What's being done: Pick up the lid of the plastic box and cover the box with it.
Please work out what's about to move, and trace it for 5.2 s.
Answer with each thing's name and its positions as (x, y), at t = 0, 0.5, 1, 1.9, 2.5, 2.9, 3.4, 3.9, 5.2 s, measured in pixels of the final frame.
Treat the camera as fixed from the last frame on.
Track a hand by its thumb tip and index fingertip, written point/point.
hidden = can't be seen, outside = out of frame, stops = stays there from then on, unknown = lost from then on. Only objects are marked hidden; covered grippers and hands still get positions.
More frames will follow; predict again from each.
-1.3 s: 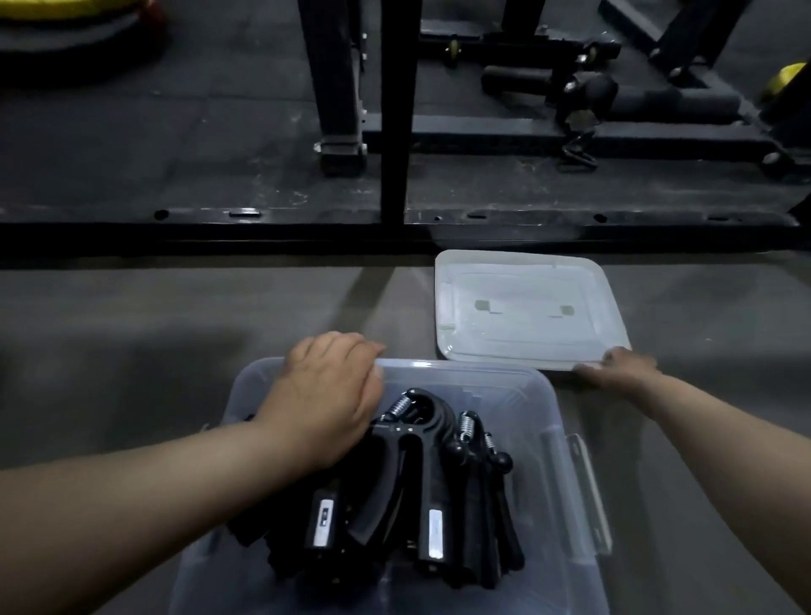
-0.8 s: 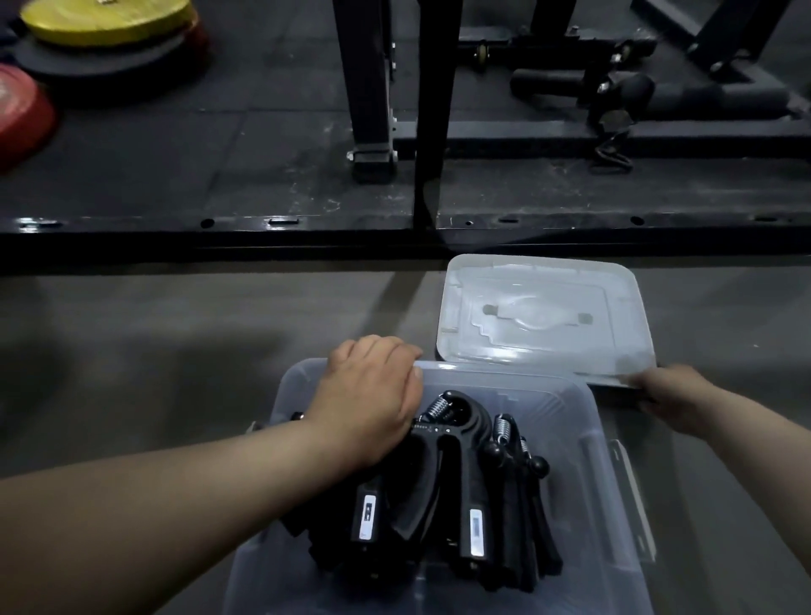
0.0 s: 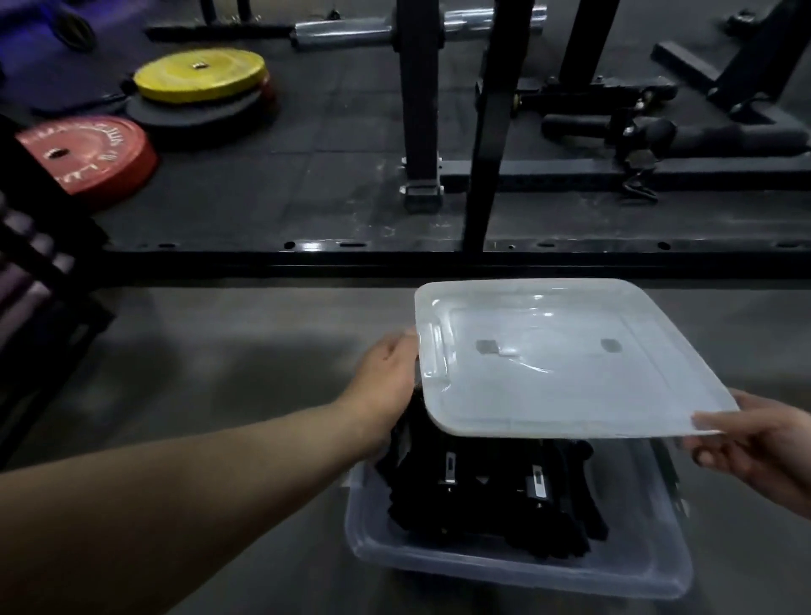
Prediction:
white plastic lid with grey handle: (558, 356) (608, 336) (541, 437) (516, 456) (513, 458) (513, 459) (513, 459) (498, 456) (498, 455)
left hand: (420, 336)/(442, 346) (385, 323)/(388, 302) (367, 431)/(398, 388) (375, 405)/(370, 436) (381, 402)/(351, 401) (373, 406)/(361, 415) (383, 421)/(357, 391) (379, 410)/(364, 408) (396, 411)/(355, 398)
right hand: (691, 428)/(661, 407) (692, 392)/(659, 387) (667, 376)/(644, 368) (643, 393)/(629, 374) (630, 417)/(638, 381) (624, 421)/(637, 390) (627, 423)/(636, 390) (642, 446)/(633, 434) (629, 433)/(646, 418)

